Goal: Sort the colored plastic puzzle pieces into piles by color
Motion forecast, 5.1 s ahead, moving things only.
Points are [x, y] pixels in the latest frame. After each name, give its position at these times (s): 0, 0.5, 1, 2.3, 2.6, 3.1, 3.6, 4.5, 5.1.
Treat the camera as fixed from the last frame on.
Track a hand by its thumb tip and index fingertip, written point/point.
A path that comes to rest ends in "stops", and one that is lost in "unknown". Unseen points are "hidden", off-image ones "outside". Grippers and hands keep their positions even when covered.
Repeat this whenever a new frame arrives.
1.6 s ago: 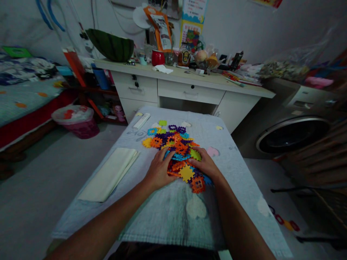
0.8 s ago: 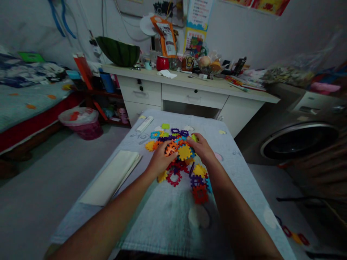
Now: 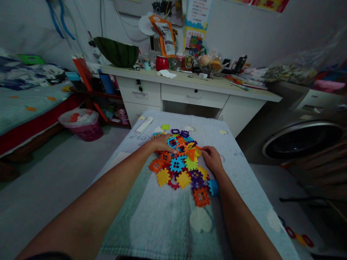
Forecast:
left hand: [175, 153]/[172, 136] [180, 152]/[183, 143] [190, 147]/[194, 144] [173, 133]/[171, 128] [183, 133]/[174, 125] [191, 141]/[187, 132] [183, 147]/[187, 132] [170, 178]/[170, 153] [176, 173]/[172, 151]
right hand: [203, 151]/[202, 149] [204, 152]/[202, 150] [206, 150]/[203, 149] [207, 148]/[204, 149] [206, 149]/[204, 149] [205, 150]/[203, 149] [205, 150]/[203, 150] [202, 150]/[201, 149] [187, 159]/[192, 145]

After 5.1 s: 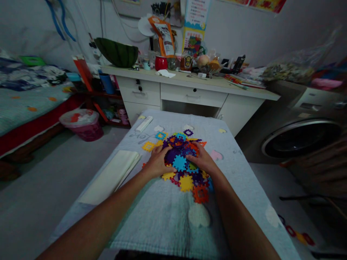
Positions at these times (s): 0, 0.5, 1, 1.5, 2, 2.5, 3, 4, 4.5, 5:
left hand: [175, 170]/[172, 148] [174, 160]/[176, 148] [171, 153]/[172, 142] [165, 205]/[168, 161] [168, 186]/[170, 152] [176, 179]/[176, 149] [181, 164]/[179, 139] [164, 151]/[165, 141] [169, 153]/[160, 139] [169, 153]/[165, 140]
right hand: [186, 156]/[191, 143] [183, 154]/[185, 143] [196, 148]/[195, 141] [192, 150]/[188, 145] [194, 152]/[196, 146] [184, 152]/[186, 144] [188, 144]/[190, 136] [188, 140]/[184, 136] [179, 129]/[183, 126] [181, 135]/[181, 138]

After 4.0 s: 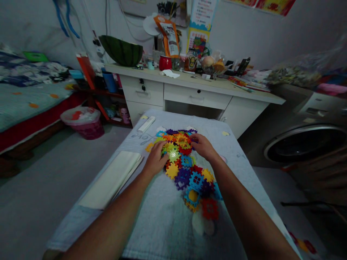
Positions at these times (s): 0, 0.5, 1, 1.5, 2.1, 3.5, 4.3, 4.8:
right hand: [192, 143]/[188, 139] [182, 131]/[186, 127] [185, 137]/[184, 140] [177, 126]/[175, 129] [166, 140]/[165, 141] [214, 184]/[212, 158] [197, 192]/[196, 171] [200, 173]/[197, 165]

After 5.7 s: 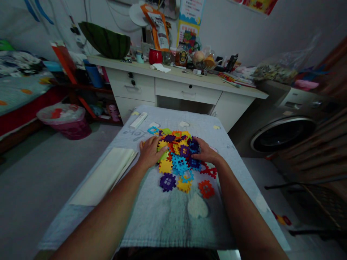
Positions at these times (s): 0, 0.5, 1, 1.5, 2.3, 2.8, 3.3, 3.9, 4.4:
left hand: [165, 146]/[162, 138] [165, 146]/[162, 138] [165, 146]/[163, 139] [165, 146]/[163, 138] [164, 145]/[162, 138] [158, 143]/[159, 141] stops
right hand: [193, 155]/[193, 139] [194, 156]/[192, 144] [198, 149]/[200, 146] [197, 142]/[198, 143] [199, 146]/[196, 143] [197, 159]/[194, 145] [197, 157]/[195, 146] [194, 159]/[195, 150] [200, 147]/[202, 143]

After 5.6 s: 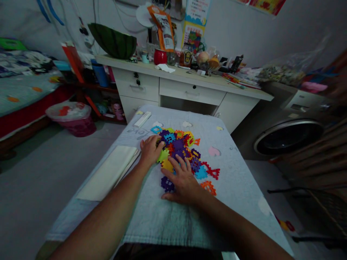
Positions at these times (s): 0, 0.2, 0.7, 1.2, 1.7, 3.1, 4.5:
pile of colorful plastic puzzle pieces: [179, 153] [179, 152] [179, 149] [181, 150] [179, 148] [179, 145] [176, 146]
right hand: [162, 198]/[163, 169] [169, 186]/[167, 167] [187, 172]/[186, 155] [196, 191]/[201, 164] [192, 159]/[191, 154] [182, 171]/[180, 161] [182, 145]/[182, 135]

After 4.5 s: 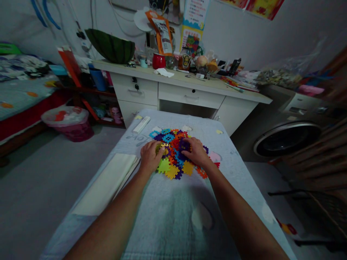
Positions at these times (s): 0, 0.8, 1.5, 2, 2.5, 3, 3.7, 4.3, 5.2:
pile of colorful plastic puzzle pieces: [177, 152] [176, 152] [176, 166] [177, 164] [178, 164] [179, 163] [179, 165] [179, 165] [174, 167]
left hand: [162, 148]/[162, 144] [159, 149]/[151, 135] [158, 143]/[158, 140] [163, 149]/[161, 145] stops
right hand: [183, 152]/[183, 141] [154, 137]/[154, 136] [166, 142]/[160, 139] [183, 133]/[180, 135] [179, 141]/[174, 140] [208, 144]/[206, 142] [205, 148]/[202, 141] [202, 160]/[202, 152] [165, 136]/[168, 133]

